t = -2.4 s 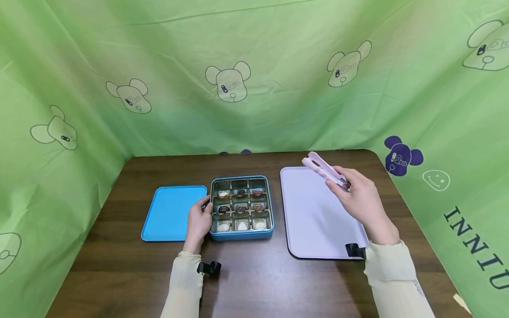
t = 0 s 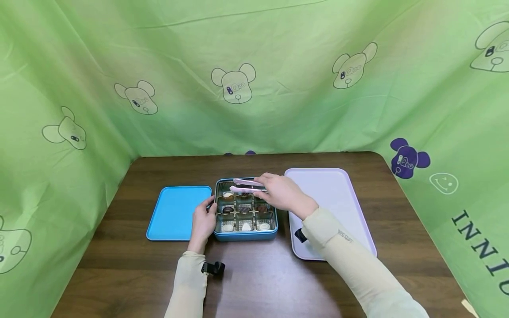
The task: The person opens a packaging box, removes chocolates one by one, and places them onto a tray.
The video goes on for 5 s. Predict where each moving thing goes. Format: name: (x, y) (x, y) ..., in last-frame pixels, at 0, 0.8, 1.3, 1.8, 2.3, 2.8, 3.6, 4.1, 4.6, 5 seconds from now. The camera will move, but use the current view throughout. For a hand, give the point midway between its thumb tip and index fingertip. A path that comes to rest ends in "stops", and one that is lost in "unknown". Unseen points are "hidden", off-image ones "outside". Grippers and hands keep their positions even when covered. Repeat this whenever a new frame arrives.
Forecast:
pink plastic tongs: (250, 186) (239, 188) (234, 189) (230, 191) hidden hidden hidden (228, 189) (233, 184) (239, 179)
white oval chocolate: (228, 195) (228, 195) hidden hidden hidden hidden hidden (227, 191) (229, 185) (233, 181)
right hand: (267, 186) (258, 189) (255, 189) (248, 189) (243, 190) (241, 190) (241, 191) (244, 188) (255, 181) (264, 179)

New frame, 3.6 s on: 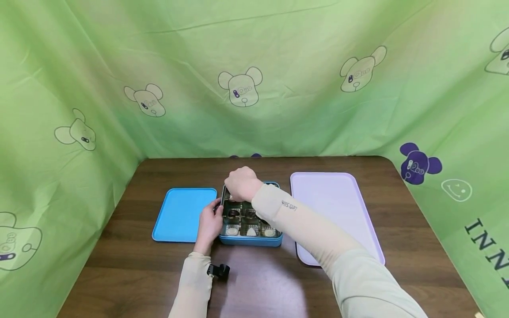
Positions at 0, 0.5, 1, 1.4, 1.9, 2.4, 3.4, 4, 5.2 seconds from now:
pink plastic tongs: hidden (233, 192) (238, 187) (244, 182) (265, 175) (290, 169) (314, 177) (314, 187) (312, 182)
white oval chocolate: hidden (232, 194) (234, 188) (238, 184) (257, 177) (280, 170) (305, 178) (307, 189) (307, 191)
right hand: (246, 194) (249, 191) (260, 184) (270, 182) (290, 180) (315, 175) (337, 181) (336, 187) (337, 186)

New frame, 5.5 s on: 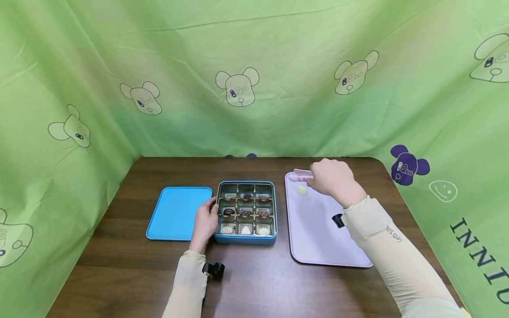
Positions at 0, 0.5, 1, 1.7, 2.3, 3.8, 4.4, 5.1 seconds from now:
pink plastic tongs: (302, 175) (281, 176) (264, 184) (255, 190) (248, 192) (245, 195) (246, 193) (253, 184)
dark square chocolate: (247, 197) (247, 197) (247, 197) (247, 197) hidden (245, 196) (244, 193) (249, 185)
right hand: (327, 180) (305, 180) (287, 187) (279, 192) (269, 190) (263, 192) (266, 189) (279, 184)

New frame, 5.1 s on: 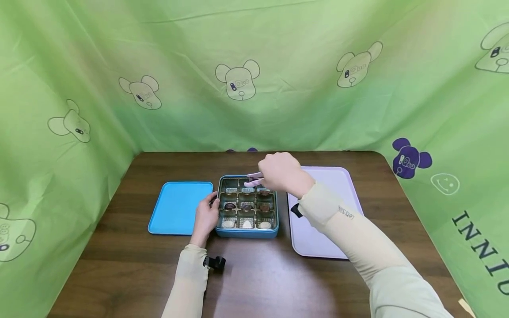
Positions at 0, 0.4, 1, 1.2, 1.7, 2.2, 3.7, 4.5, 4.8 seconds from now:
pink plastic tongs: (254, 179) (269, 173) (304, 168) (313, 170) (322, 179) (321, 184) (288, 176) (276, 184) (272, 186)
dark square chocolate: (251, 180) (262, 174) (297, 168) (307, 170) (316, 180) (316, 183) hidden hidden hidden
right hand: (280, 179) (293, 177) (329, 173) (335, 174) (342, 180) (342, 183) (307, 177) (294, 184) (291, 186)

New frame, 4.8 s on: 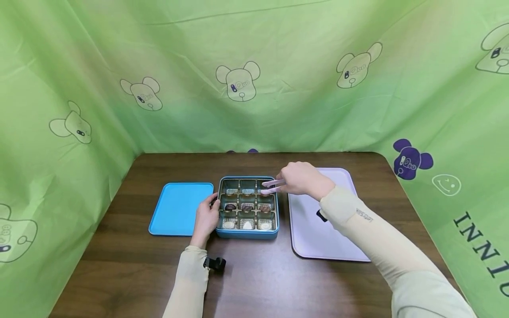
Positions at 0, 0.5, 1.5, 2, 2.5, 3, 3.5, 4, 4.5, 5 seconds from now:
pink plastic tongs: (273, 186) (267, 188) (265, 190) (265, 189) (266, 189) (266, 186) (282, 172) (304, 176) (308, 189) (307, 191)
brown milk chocolate: (266, 194) (266, 194) (264, 191) (264, 191) (264, 191) (262, 186) (275, 172) (298, 175) (303, 189) (302, 191)
right hand: (292, 186) (288, 188) (285, 190) (286, 191) (285, 189) (290, 185) (304, 176) (326, 180) (330, 191) (329, 193)

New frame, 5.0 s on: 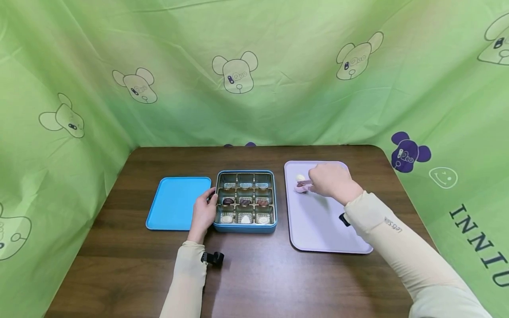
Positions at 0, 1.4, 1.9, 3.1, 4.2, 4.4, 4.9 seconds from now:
pink plastic tongs: (305, 185) (280, 187) (272, 195) (264, 200) stops
right hand: (328, 187) (301, 190) (294, 196) (281, 197) (280, 197) (281, 197) (286, 193)

